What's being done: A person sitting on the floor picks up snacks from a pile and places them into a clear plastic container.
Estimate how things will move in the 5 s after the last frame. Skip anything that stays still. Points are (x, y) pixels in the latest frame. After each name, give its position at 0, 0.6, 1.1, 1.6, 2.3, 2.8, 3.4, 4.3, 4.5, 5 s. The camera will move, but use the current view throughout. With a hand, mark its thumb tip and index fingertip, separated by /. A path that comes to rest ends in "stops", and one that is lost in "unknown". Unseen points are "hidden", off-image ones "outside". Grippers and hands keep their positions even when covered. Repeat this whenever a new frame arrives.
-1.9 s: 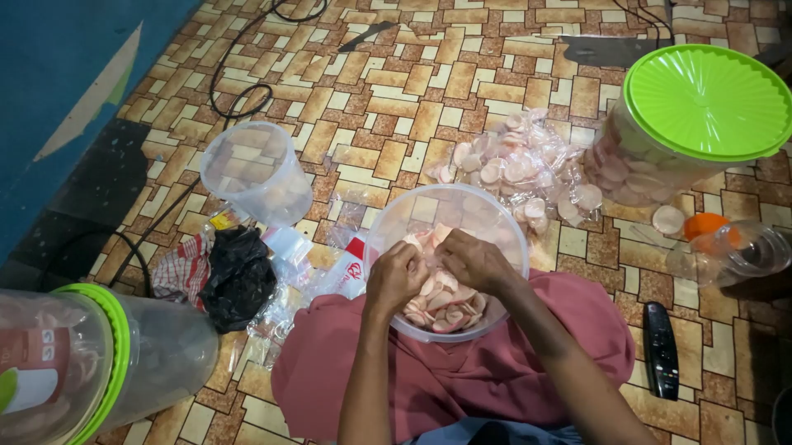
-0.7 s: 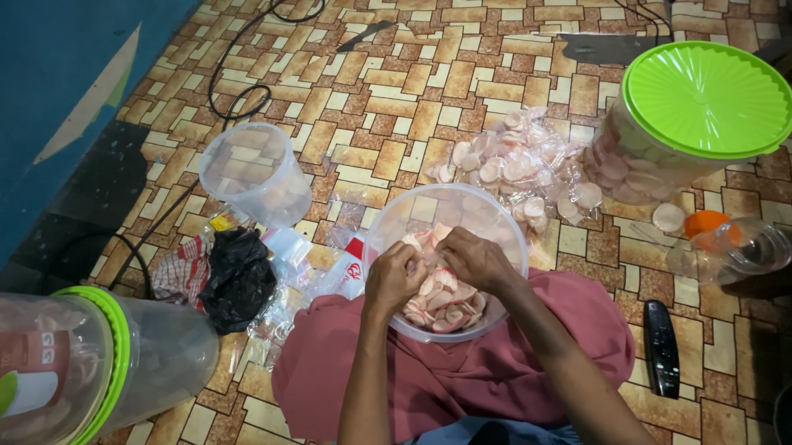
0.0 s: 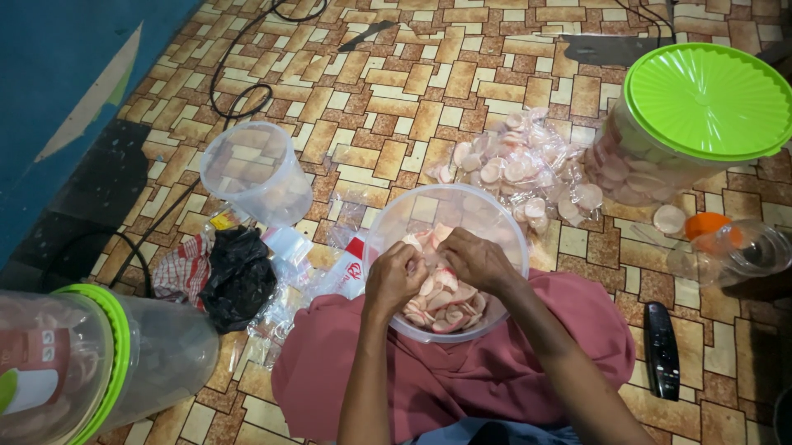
left hand: (422, 264)/(415, 267) (424, 268)/(416, 271) (425, 271)/(416, 274) (421, 267)/(417, 269) (421, 268)/(416, 271) (421, 267)/(422, 263) (421, 266)/(421, 264) (421, 265)/(417, 266) (423, 267)/(425, 255) (422, 267)/(416, 268)

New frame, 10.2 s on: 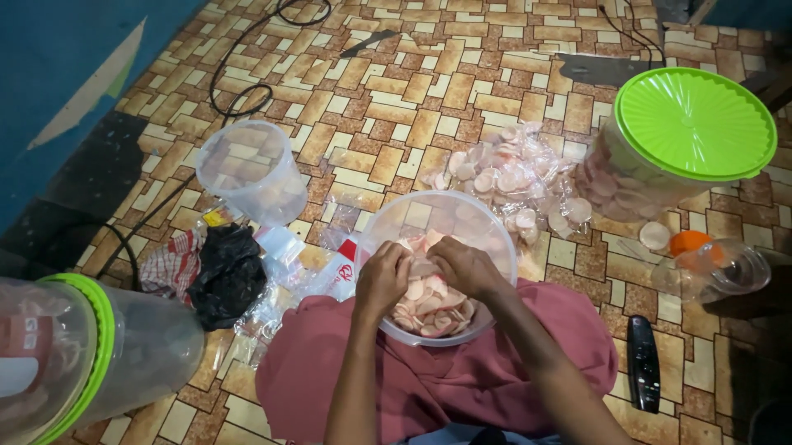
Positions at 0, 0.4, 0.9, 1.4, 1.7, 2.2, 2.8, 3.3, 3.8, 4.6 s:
right hand: (438, 262)/(434, 258) (437, 260)/(435, 258) (440, 259)/(437, 255) (442, 256)/(439, 253) (443, 255)/(439, 253) (436, 261)/(434, 258) (440, 246)/(440, 245) (443, 244)/(442, 242) (435, 264)/(435, 261) (433, 268)/(432, 266)

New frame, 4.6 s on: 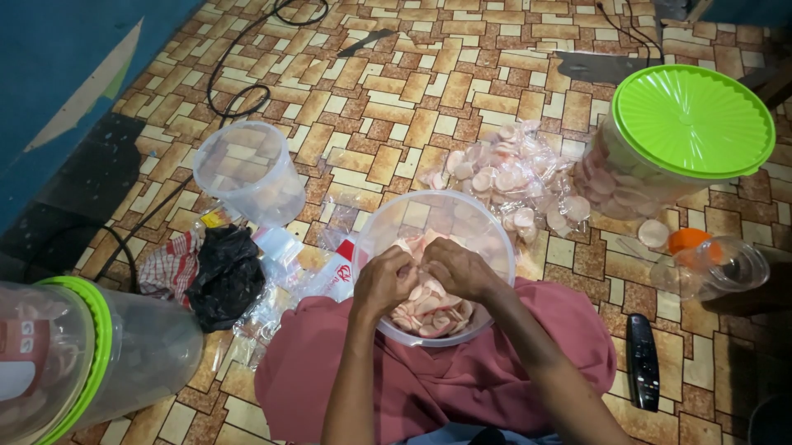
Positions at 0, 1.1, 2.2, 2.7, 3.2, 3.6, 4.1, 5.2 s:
small clear bag of crackers: (417, 263) (419, 260) (419, 259) (420, 259) (421, 250) (513, 180) (510, 179) hidden
left hand: (414, 273)/(410, 273) (410, 268)/(406, 268) (407, 267)/(406, 269) (415, 271)/(401, 274) (418, 259)/(397, 269) (414, 259)/(404, 254) (415, 260)/(408, 254) (268, 295)/(268, 297)
right hand: (431, 267)/(430, 265) (435, 260)/(434, 256) (436, 260)/(433, 255) (436, 255)/(436, 252) (438, 252)/(441, 247) (539, 181)/(541, 185) (520, 197)/(541, 176) (449, 276)/(453, 242)

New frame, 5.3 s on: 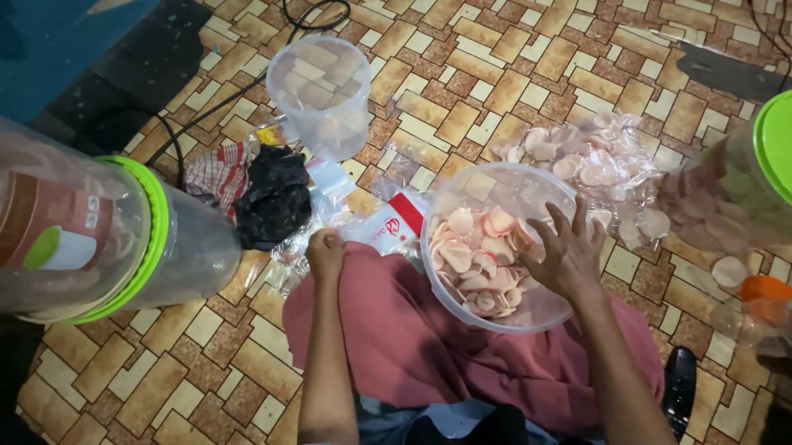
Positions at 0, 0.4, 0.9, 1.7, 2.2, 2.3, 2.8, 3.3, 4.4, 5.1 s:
bunch of empty clear plastic bags: (295, 261) (295, 261) (295, 261) (295, 261) (295, 261) (295, 261) (339, 216) (338, 226) (418, 276) (345, 225)
small empty clear plastic bag: hidden hidden hidden hidden hidden hidden hidden hidden (470, 273) (526, 246)
left hand: (334, 237)/(336, 234) (366, 241)/(354, 228) (371, 247)/(356, 231) (371, 248)/(359, 236) (364, 243)/(361, 243) (367, 243)/(365, 244) (360, 235)/(353, 235) (340, 240)/(338, 239) (387, 288)/(412, 226) (337, 225)/(317, 221)
right hand: (521, 259)/(532, 225) (522, 257)/(535, 226) (535, 249)/(539, 228) (535, 255)/(544, 229) (533, 257)/(545, 232) (533, 257)/(545, 232) (535, 258)/(545, 234) (541, 244)/(543, 226) (483, 275)/(480, 266) (548, 243)/(545, 238)

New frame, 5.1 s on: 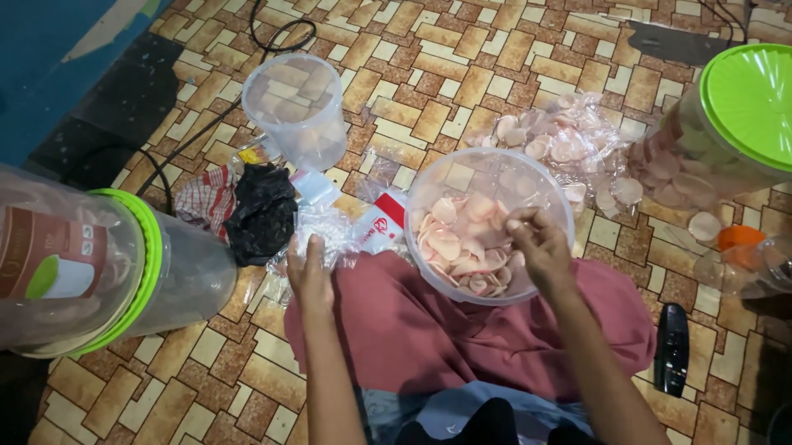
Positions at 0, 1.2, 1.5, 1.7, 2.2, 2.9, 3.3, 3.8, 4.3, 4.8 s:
small empty clear plastic bag: (493, 230) (471, 238) (469, 236) (469, 236) (469, 236) (468, 238) (466, 238) (466, 237) (462, 236) (461, 243)
left hand: (313, 235)/(294, 235) (476, 249)/(470, 239) (470, 247)/(469, 232) (468, 250)/(469, 238) (472, 246)/(469, 237) (464, 239)/(467, 236) (464, 242)/(465, 240) (470, 241)/(460, 250) (462, 244)/(458, 226) (460, 245)/(461, 242)
right hand: (512, 224)/(509, 220) (471, 239)/(471, 237) (474, 237)/(474, 231) (472, 236)/(474, 233) (474, 233)/(471, 230) (472, 235)/(471, 232) (470, 237)/(471, 231) (470, 239)/(469, 232) (471, 237)/(470, 233) (467, 243)/(469, 240)

